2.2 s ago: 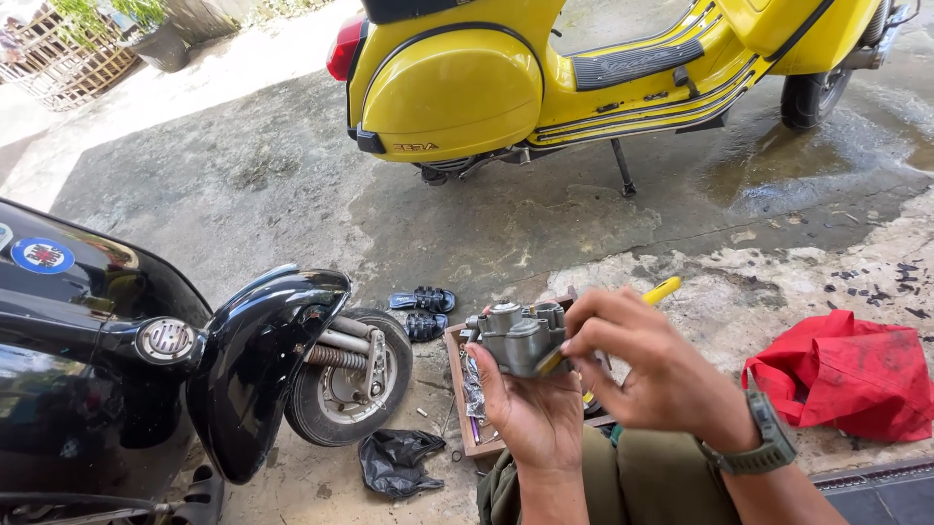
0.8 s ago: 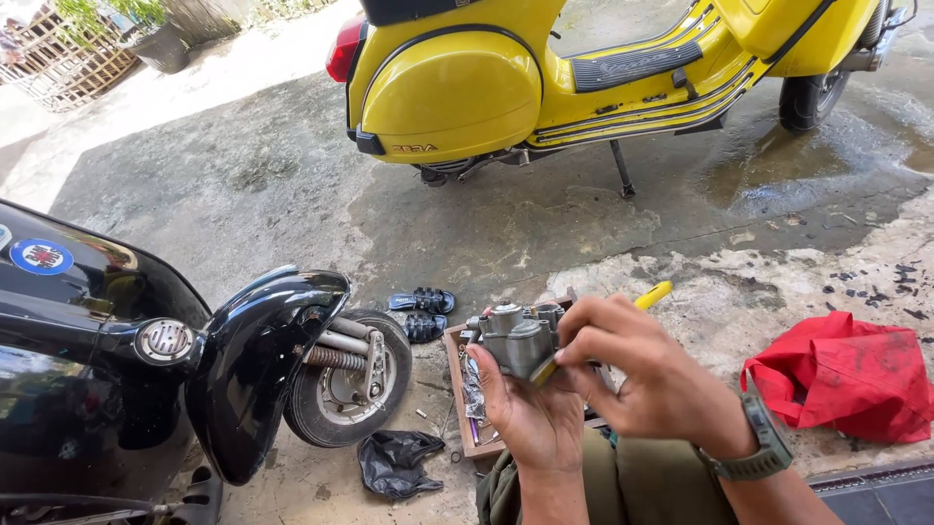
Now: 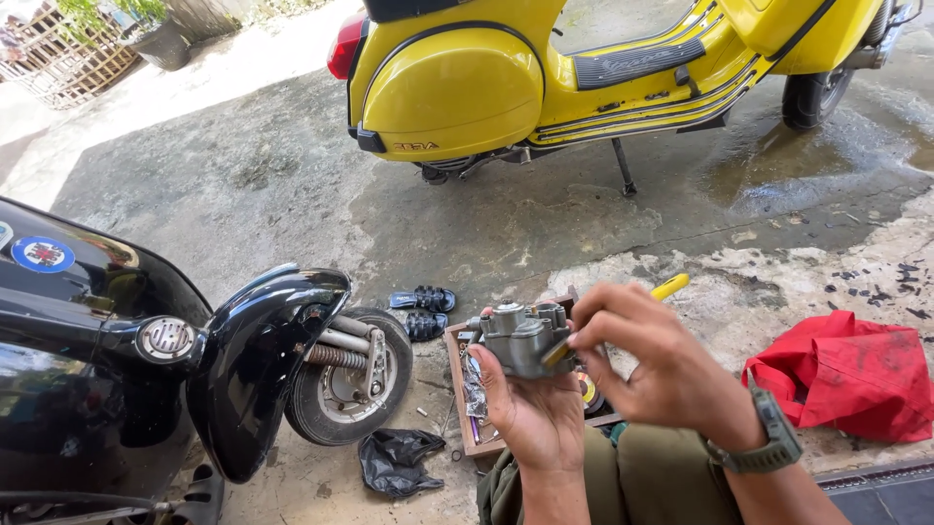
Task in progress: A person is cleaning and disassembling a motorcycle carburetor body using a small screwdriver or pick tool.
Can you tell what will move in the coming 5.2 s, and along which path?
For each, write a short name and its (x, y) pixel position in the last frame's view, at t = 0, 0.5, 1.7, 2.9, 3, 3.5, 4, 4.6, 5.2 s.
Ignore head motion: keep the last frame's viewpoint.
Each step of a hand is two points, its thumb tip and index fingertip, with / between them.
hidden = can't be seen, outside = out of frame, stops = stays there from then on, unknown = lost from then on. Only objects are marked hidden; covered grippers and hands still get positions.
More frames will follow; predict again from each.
yellow-handled wire brush: (619, 318) (617, 314) (619, 313) (618, 316) (603, 331) (614, 320) (621, 313) (619, 314) (613, 318)
left hand: (474, 354)/(491, 311) (475, 353)/(508, 314) (456, 365)/(497, 329) (458, 363)/(497, 329) (457, 362)/(502, 322) (460, 365)/(496, 329) (464, 366)/(494, 329) (459, 369)/(487, 337) (465, 364)/(491, 330)
right hand: (579, 352)/(578, 355) (579, 343)/(581, 345) (583, 343)/(579, 345) (578, 347)/(577, 351) (567, 364)/(569, 371) (575, 354)/(574, 357) (585, 344)/(584, 348) (581, 346)/(583, 349) (577, 351)/(577, 354)

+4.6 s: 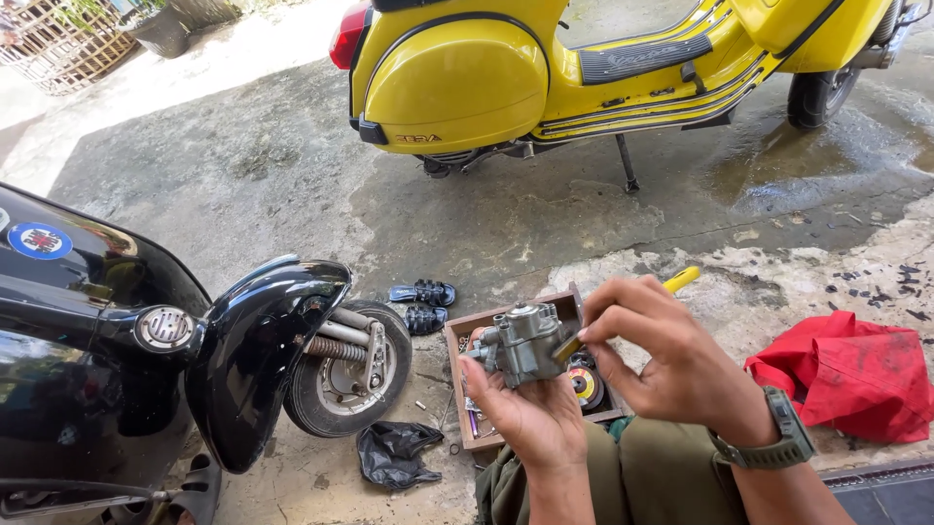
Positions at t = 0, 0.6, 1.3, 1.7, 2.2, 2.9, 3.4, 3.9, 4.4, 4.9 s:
yellow-handled wire brush: (628, 312) (621, 316) (630, 311) (622, 320) (626, 314) (628, 315) (622, 319) (613, 330) (631, 314) (624, 321)
left hand: (462, 365)/(490, 332) (468, 360)/(494, 326) (468, 360)/(481, 332) (470, 363)/(482, 338) (467, 365)/(486, 343) (469, 369)/(485, 347) (475, 368)/(488, 349) (484, 367)/(491, 350) stops
right hand: (588, 343)/(590, 346) (584, 349)/(584, 351) (591, 342)/(590, 344) (578, 352)/(580, 355) (586, 345)/(588, 348) (588, 348)/(585, 349) (582, 351)/(585, 354) (575, 364)/(576, 373) (590, 347)/(587, 349) (582, 356)/(581, 356)

